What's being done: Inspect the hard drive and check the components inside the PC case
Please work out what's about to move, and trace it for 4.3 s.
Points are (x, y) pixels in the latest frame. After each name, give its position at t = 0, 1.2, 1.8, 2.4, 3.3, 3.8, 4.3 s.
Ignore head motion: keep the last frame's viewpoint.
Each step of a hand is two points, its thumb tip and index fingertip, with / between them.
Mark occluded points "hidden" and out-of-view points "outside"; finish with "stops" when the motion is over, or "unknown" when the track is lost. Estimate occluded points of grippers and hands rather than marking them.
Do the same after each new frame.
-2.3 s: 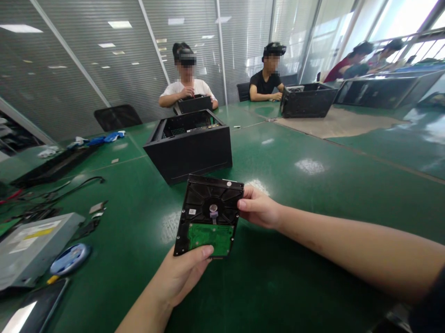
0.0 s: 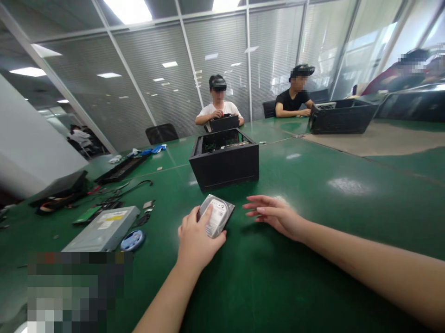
hard drive: (215, 216) (167, 228) (165, 228) (164, 229) (167, 226) stops
open black PC case: (225, 160) (225, 160) (224, 161) (244, 193) (299, 242) (288, 242) (289, 242)
left hand: (221, 232)/(211, 208) (186, 219)/(178, 214) (184, 220)/(179, 214) (184, 217)/(181, 210) (205, 220)/(208, 208) (206, 223)/(211, 208) (209, 223)/(212, 209)
right hand: (258, 211)/(249, 200) (229, 179)/(231, 166) (226, 160)/(229, 152) (260, 196)/(257, 186) (260, 188)/(256, 177) (259, 204)/(247, 187) (264, 202)/(248, 192)

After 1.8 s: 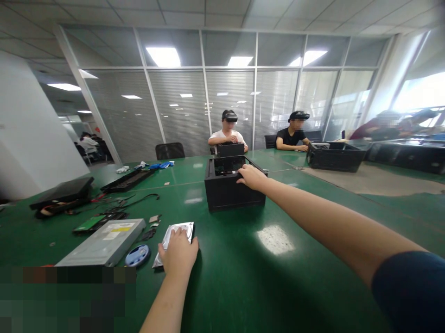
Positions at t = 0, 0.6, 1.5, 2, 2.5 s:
open black PC case: (235, 183) (259, 214) (310, 271) (299, 271) (300, 271)
left hand: (193, 237)/(187, 230) (194, 234)/(190, 226) (217, 239)/(219, 227) (218, 241)/(224, 227) (221, 242)/(224, 228)
right hand: (238, 182)/(240, 175) (275, 218)/(271, 209) (271, 212)/(266, 201) (268, 228)/(256, 210) (273, 226)/(256, 215)

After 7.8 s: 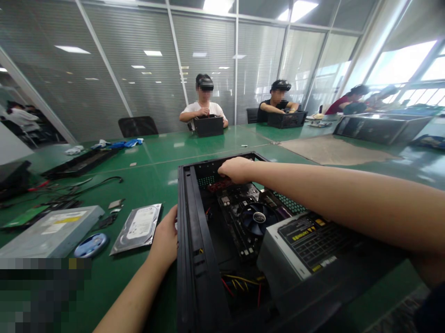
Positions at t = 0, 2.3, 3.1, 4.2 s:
left hand: (186, 222)/(190, 205) (192, 223)/(190, 210) (187, 225)/(191, 216) (184, 223)/(189, 220)
right hand: (233, 180)/(225, 178) (300, 308)/(288, 237) (297, 323)/(294, 244) (295, 331)/(297, 245)

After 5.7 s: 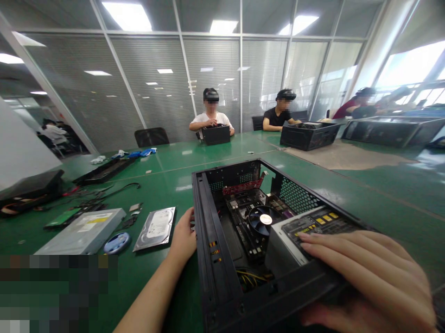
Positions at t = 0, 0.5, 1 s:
open black PC case: (264, 245) (266, 241) (252, 223)
right hand: (304, 303)/(307, 247) (281, 302)/(337, 287) (265, 270)/(296, 236)

